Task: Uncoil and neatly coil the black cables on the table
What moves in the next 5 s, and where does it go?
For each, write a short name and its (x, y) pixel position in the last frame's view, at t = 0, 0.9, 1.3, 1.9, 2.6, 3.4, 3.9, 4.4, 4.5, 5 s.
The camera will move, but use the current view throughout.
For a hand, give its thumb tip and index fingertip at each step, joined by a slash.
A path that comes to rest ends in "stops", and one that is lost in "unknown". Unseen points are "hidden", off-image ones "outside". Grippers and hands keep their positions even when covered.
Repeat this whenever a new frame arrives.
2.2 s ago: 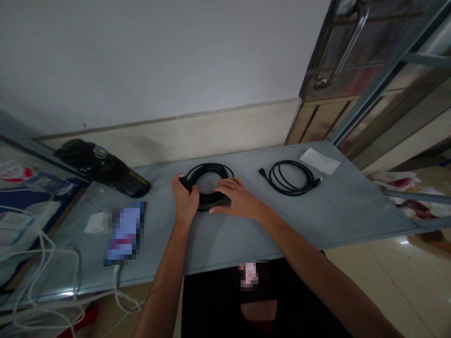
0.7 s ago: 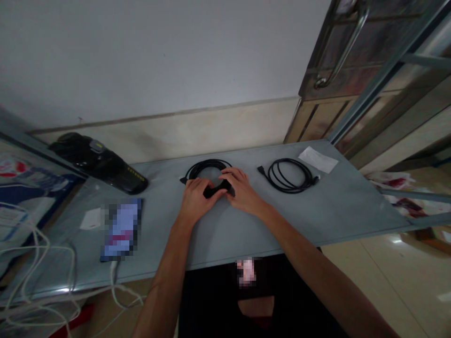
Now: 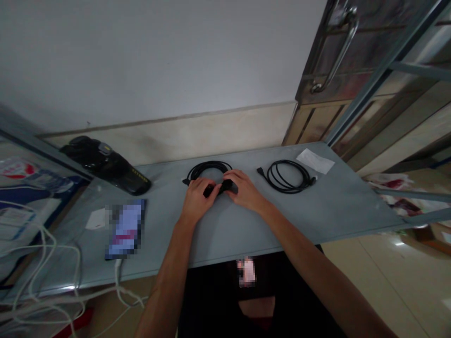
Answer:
black cable: (288, 177) (288, 173) (287, 174) (277, 171) (233, 183) (262, 170) (294, 164) (232, 185) (223, 186) (209, 183)
left hand: (219, 185)/(216, 188) (212, 182)/(211, 185) (206, 179)/(205, 183) (210, 179)/(208, 182) (222, 185)/(217, 195) (171, 173)/(174, 176) (171, 173)/(174, 174) (192, 170)/(197, 171) (193, 170)/(200, 170) (197, 171)/(204, 174)
right hand: (228, 191)/(222, 182) (272, 183)/(280, 179) (272, 187)/(279, 185) (268, 179)/(265, 182) (227, 195)/(228, 195) (365, 163)/(349, 180) outside (255, 186)/(251, 189) (227, 195)/(225, 197) (200, 205)/(204, 190)

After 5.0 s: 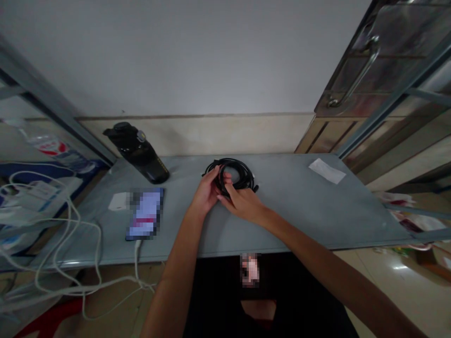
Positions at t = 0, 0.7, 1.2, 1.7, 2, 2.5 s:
bundle of coiled black cables: (230, 178) (230, 178) (230, 178) (230, 178) (230, 178) (242, 181)
left hand: (220, 165)/(225, 169) (212, 164)/(223, 162) (217, 162)/(215, 165) (215, 166)/(207, 166) (219, 169)/(212, 162) (223, 171)/(225, 167)
right hand: (218, 198)/(221, 185) (237, 179)/(236, 182) (228, 190)/(232, 184) (226, 196)/(232, 186) (225, 199)/(230, 187) (229, 201)/(236, 192)

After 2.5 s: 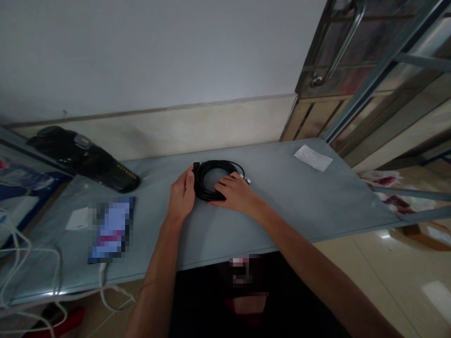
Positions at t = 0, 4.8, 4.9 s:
black cable: (217, 179) (254, 186) (254, 186)
bundle of coiled black cables: (219, 181) (253, 191) (253, 191)
left hand: (194, 173)/(199, 168) (205, 177)/(206, 179) (205, 177)/(206, 179)
right hand: (208, 205)/(217, 193) (275, 147)/(286, 166) (266, 157)/(279, 172)

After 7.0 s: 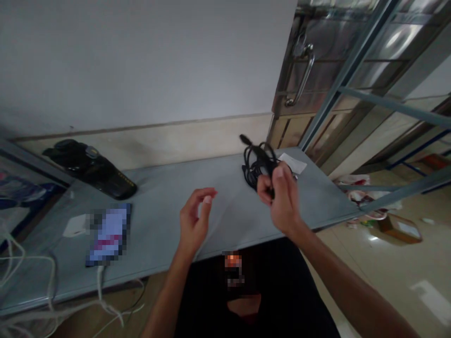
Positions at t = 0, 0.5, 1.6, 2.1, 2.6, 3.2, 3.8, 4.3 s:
black cable: (261, 164) (210, 222) (241, 210) (254, 248) (241, 230) (191, 212) (200, 187) (196, 177)
left hand: (209, 196)/(215, 191) (206, 229)/(214, 226) (136, 241)/(136, 246) (116, 248)/(112, 253) (147, 239)/(150, 232) (176, 195)/(181, 190) (191, 179)/(186, 176) (187, 182)/(187, 178)
right hand: (275, 168)/(271, 185) (242, 220)/(233, 229) unknown

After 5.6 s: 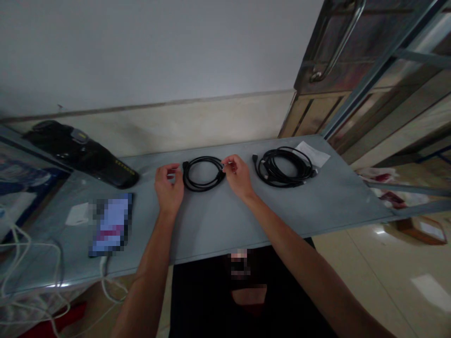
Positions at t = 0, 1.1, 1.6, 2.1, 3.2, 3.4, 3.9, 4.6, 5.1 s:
black cable: (285, 165) (287, 163) (302, 158) (295, 157) (307, 154) (331, 133) (283, 191) (218, 243) (240, 247)
left hand: (180, 170)/(179, 168) (185, 170)/(185, 168) (184, 170)/(184, 169) (184, 172)/(185, 170) (184, 173)/(186, 170) (186, 173)/(187, 170) (228, 227)/(228, 207) (180, 264)/(203, 248) (67, 302)/(123, 276)
right hand: (223, 162)/(222, 164) (270, 166)/(275, 170) (276, 161)/(280, 168) (270, 166)/(277, 171) (330, 143)/(304, 154) (418, 106)/(354, 128) (327, 190)/(296, 206) (280, 229)/(265, 236) (390, 229)/(372, 234)

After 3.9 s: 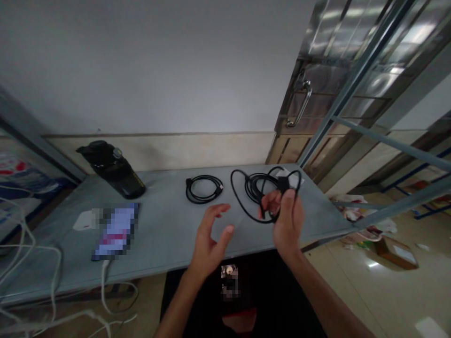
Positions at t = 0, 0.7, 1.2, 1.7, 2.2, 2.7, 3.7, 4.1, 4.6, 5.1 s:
black cable: (266, 194) (220, 236) (237, 237) (247, 240) (205, 236) (188, 241) (208, 186) stops
left hand: (229, 222)/(229, 208) (192, 248)/(207, 243) (111, 266)/(141, 261) (87, 256)/(96, 271) (158, 237)/(168, 237) (165, 231)/(173, 230) (196, 181)/(193, 182) (195, 183)/(189, 176) (189, 178)/(188, 177) (181, 175)/(177, 181)
right hand: (288, 189)/(274, 203) (266, 224)/(256, 235) (338, 225)/(332, 233) unknown

